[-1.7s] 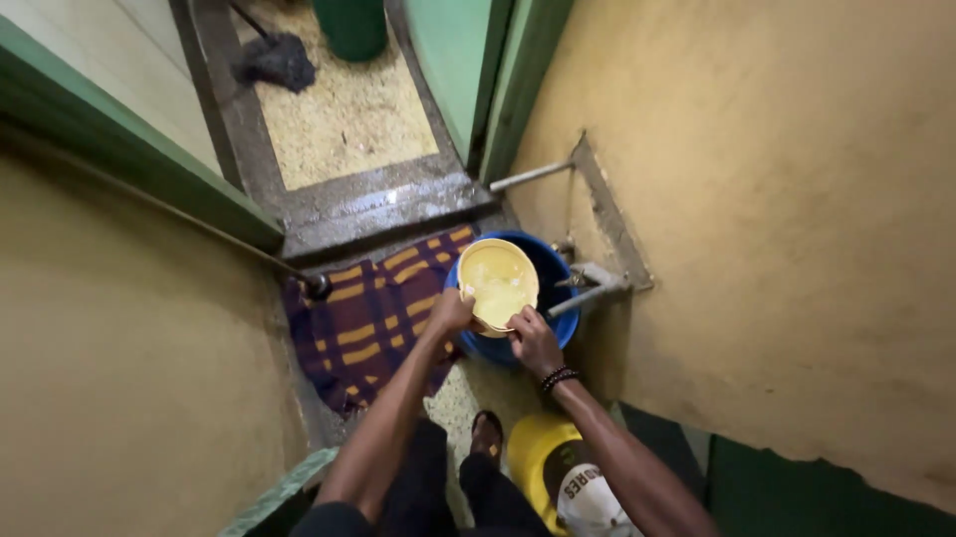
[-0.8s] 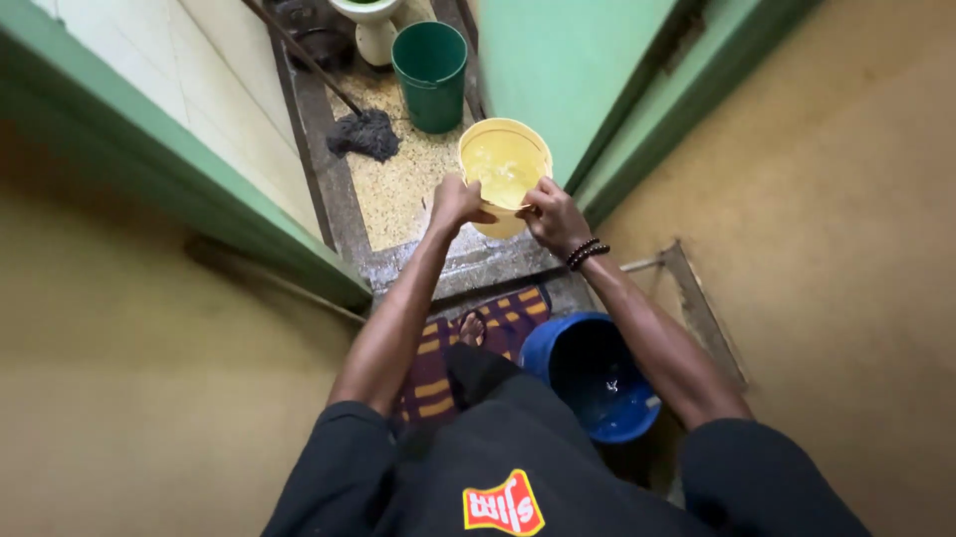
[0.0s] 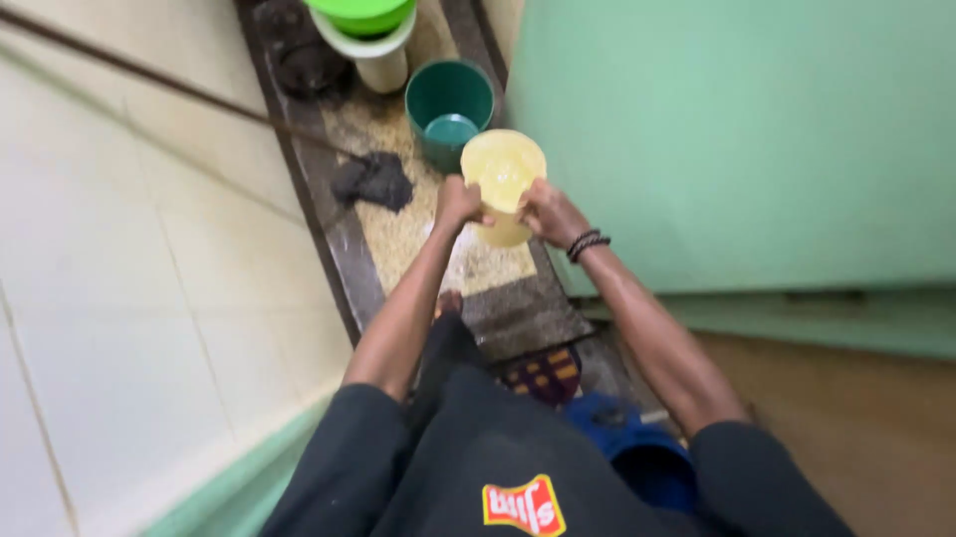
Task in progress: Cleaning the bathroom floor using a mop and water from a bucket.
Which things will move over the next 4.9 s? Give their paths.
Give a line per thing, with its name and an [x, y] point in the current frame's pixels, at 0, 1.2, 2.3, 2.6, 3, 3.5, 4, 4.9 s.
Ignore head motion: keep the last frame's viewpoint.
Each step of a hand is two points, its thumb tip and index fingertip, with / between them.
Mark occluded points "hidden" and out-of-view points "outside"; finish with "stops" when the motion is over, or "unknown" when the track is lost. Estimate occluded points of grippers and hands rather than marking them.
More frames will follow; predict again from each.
small cream plastic bucket: [503, 179] [541, 160] [510, 125] [481, 128] [530, 157] [597, 244] [572, 288] [546, 385]
left hand: [478, 180]/[483, 192] [493, 150]/[506, 165] [468, 161]/[476, 168] [458, 164]/[466, 171] [496, 174]/[498, 188] [564, 242]/[558, 250] [542, 283]/[534, 278] [516, 379]/[511, 376]
right hand: [516, 214]/[525, 209] [502, 151]/[517, 133] [491, 158]/[492, 140] [498, 165]/[498, 156] [545, 204]/[541, 205] [600, 297]/[610, 294] [560, 336]/[568, 331] [521, 432]/[526, 430]

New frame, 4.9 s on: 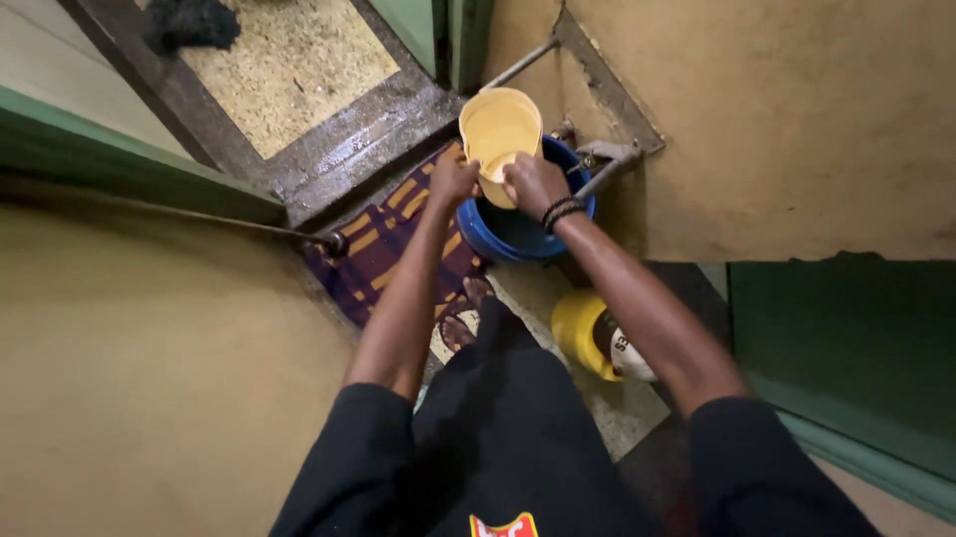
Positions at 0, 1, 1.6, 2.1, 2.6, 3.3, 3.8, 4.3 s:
small cream plastic bucket: [500, 140] [578, 206] [589, 212] [559, 204] [531, 212] [490, 215] [359, 157] [254, 61]
left hand: [479, 162]/[478, 167] [553, 217]/[553, 224] [563, 220]/[561, 230] [550, 208]/[544, 222] [514, 238]/[511, 232] [481, 252]/[468, 243] [349, 190]/[349, 182] [257, 103]/[267, 103]
right hand: [507, 190]/[511, 186] [557, 213]/[559, 214] [549, 225]/[552, 226] [561, 229]/[560, 223] [543, 249]/[545, 249] [508, 264]/[513, 260] [396, 193]/[404, 181] [301, 92]/[302, 73]

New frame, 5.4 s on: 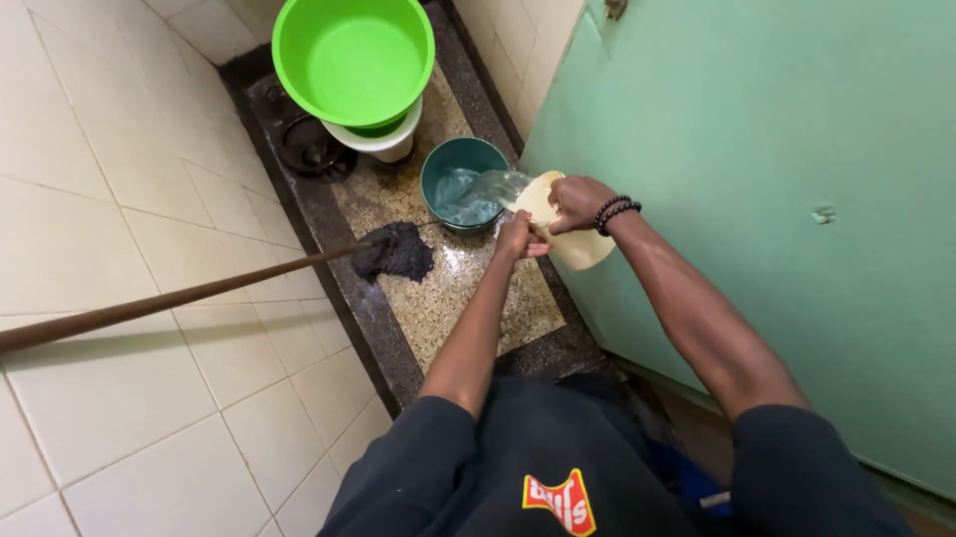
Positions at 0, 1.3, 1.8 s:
small cream plastic bucket: [563, 222] [537, 232] [559, 224]
left hand: [526, 215]/[536, 230] [503, 257]/[530, 269] [548, 246]/[557, 260]
right hand: [555, 231]/[558, 210] [539, 270]/[536, 254] [592, 265]/[595, 257]

